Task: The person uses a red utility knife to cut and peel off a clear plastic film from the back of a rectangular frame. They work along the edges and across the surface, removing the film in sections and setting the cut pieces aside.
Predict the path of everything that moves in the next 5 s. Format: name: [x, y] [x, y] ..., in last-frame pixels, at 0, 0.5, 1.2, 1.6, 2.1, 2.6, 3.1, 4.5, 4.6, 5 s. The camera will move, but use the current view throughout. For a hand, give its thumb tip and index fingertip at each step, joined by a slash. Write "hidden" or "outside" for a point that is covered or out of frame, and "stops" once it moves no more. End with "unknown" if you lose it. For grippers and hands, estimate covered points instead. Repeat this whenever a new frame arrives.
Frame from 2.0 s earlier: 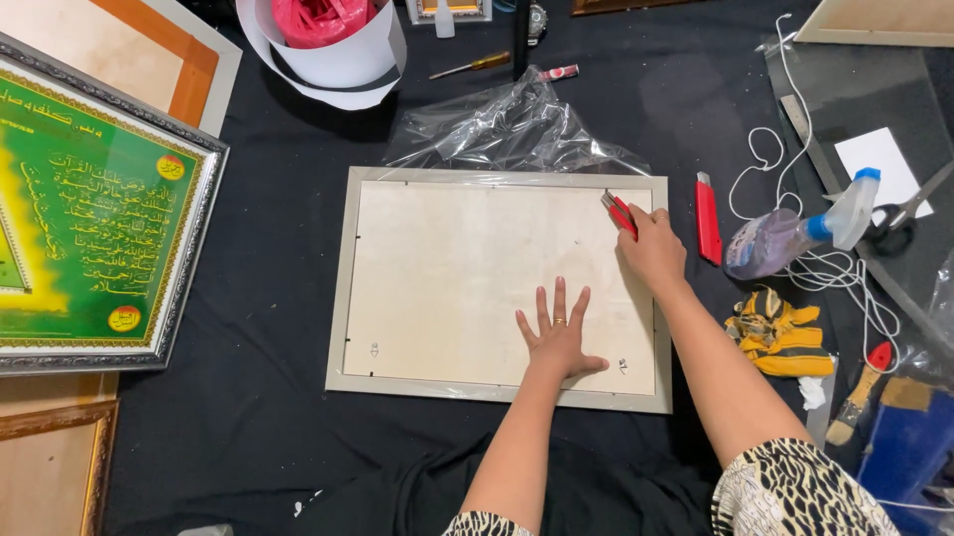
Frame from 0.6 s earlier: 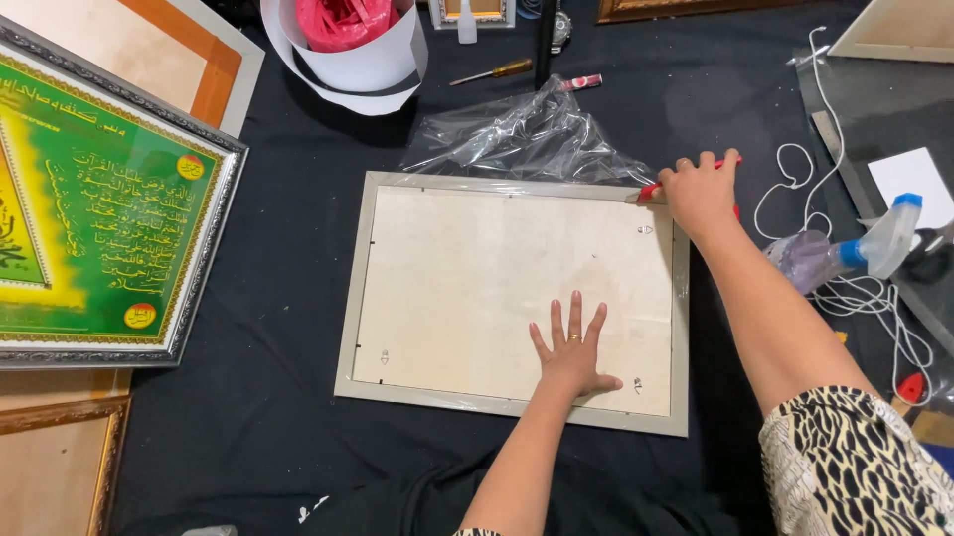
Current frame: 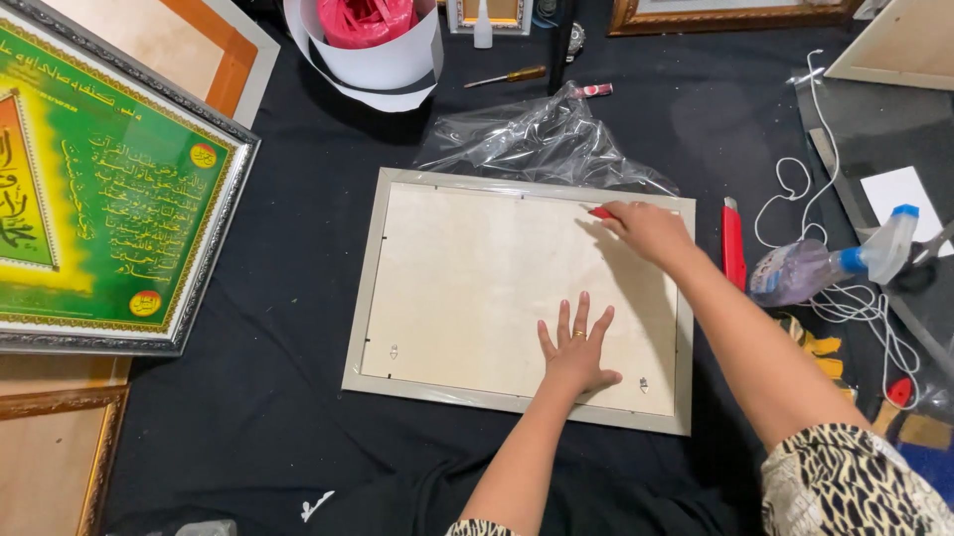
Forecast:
red utility knife with black slider: [614, 216] [549, 219] [533, 219] [542, 224] [527, 220] [539, 226] [536, 224] [463, 228] [455, 222] [452, 218]
left hand: [621, 380]/[609, 311] [545, 337]/[510, 273] [545, 347]/[513, 280] [545, 349]/[513, 281] [544, 348]/[513, 281] [544, 348]/[512, 281] [544, 348]/[512, 282] [468, 324]/[441, 274] stops
right hand: [603, 217]/[604, 210] [543, 228]/[537, 208] [530, 225]/[528, 205] [543, 228]/[536, 210] [524, 226]/[524, 207] [536, 232]/[536, 213] [538, 229]/[540, 213] [471, 240]/[462, 215] [461, 232]/[453, 208] [453, 224]/[447, 203]

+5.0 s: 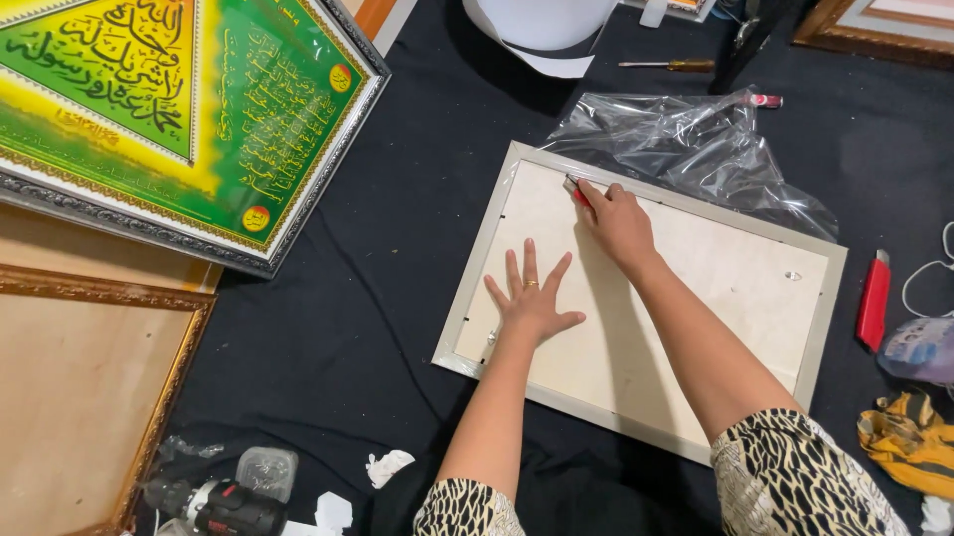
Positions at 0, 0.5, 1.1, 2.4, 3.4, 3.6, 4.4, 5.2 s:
red utility knife with black slider: [584, 201] [578, 202] [619, 185] [540, 229] [529, 239] [517, 237] [523, 237] [431, 257]
left hand: [583, 318]/[566, 255] [583, 316]/[566, 256] [583, 316]/[566, 255] [517, 279]/[485, 226] [518, 279]/[486, 225] [519, 276]/[488, 226] [490, 310]/[462, 269] [489, 338]/[454, 300]
right hand: [585, 208]/[582, 185] [576, 211]/[576, 183] [600, 179]/[595, 179] [531, 245]/[521, 214] [515, 223]/[517, 212] [497, 218]/[500, 217] [522, 257]/[525, 237] [494, 222]/[505, 224]

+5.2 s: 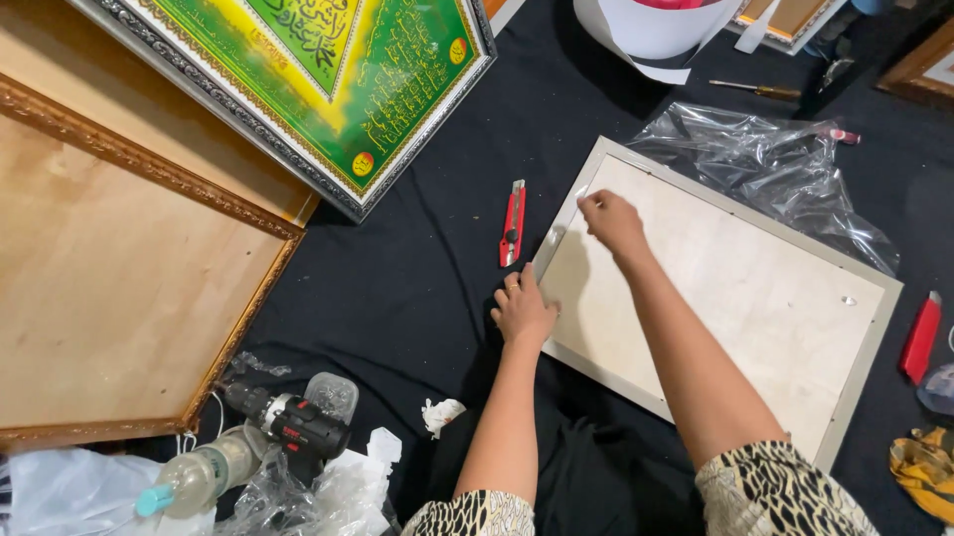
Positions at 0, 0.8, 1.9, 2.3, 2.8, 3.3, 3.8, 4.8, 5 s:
red utility knife with black slider: [513, 225] [573, 250] [553, 320] [554, 316] [545, 305] [565, 301] [592, 331] [583, 325] [579, 319]
left hand: [556, 306]/[526, 268] [530, 297]/[517, 274] [529, 305]/[520, 278] [531, 305]/[520, 280] [527, 304]/[523, 282] [529, 306]/[515, 285] [543, 322]/[519, 285] [538, 310]/[519, 285] [539, 309]/[519, 285]
right hand: [581, 200]/[586, 206] [563, 278]/[573, 252] [563, 325]/[558, 321] [554, 320]/[561, 307] [516, 291]/[520, 297] [559, 298]/[557, 302] [606, 335]/[593, 324] [588, 325]/[593, 322] [586, 316]/[589, 312]

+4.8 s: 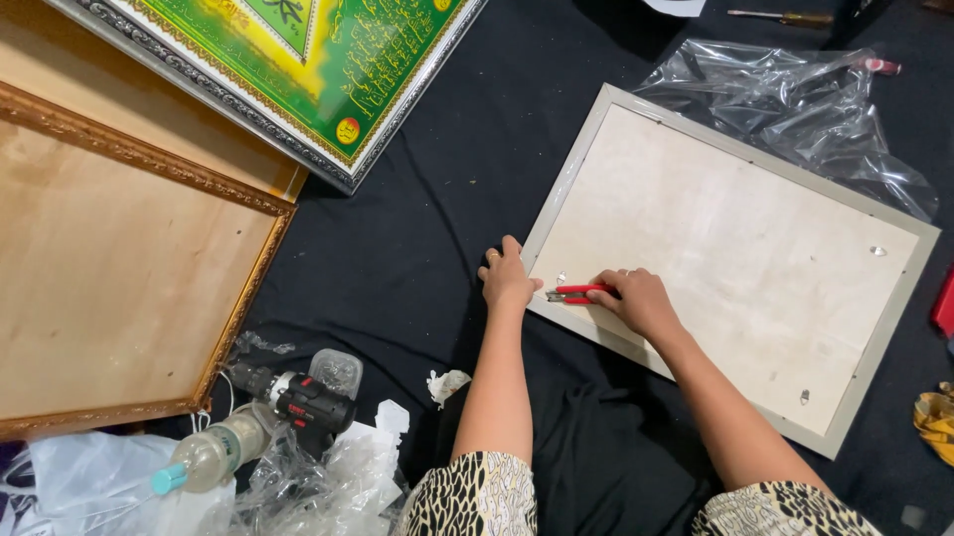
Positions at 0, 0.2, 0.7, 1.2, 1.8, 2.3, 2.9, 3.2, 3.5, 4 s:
red utility knife with black slider: [584, 295] [580, 288] [578, 305] [565, 313] [713, 335] [708, 328] [695, 321] [798, 315] [863, 365] [837, 342]
beige rectangular picture frame: [727, 268] [727, 268] [727, 268] [727, 268] [727, 268] [727, 268] [727, 268] [727, 268] [703, 263] [672, 248]
crumpled clear plastic film: [789, 110] [789, 110] [789, 110] [789, 110] [789, 110] [789, 110] [789, 110] [789, 110] [789, 110] [732, 89]
left hand: [537, 281]/[517, 254] [538, 279]/[516, 255] [539, 280]/[517, 255] [538, 279]/[516, 255] [526, 283]/[521, 263] [544, 287]/[550, 298] [549, 289]/[546, 291] [553, 277]/[525, 261] [531, 244]/[508, 244] [471, 228]/[463, 244]
right hand: [590, 295]/[595, 291] [587, 285]/[591, 280] [585, 316]/[585, 305] [569, 325]/[567, 325] [710, 334]/[713, 329] [710, 335]/[714, 323] [677, 341]/[711, 311] [786, 337]/[802, 327] [846, 368]/[849, 370] [824, 346]/[810, 349]

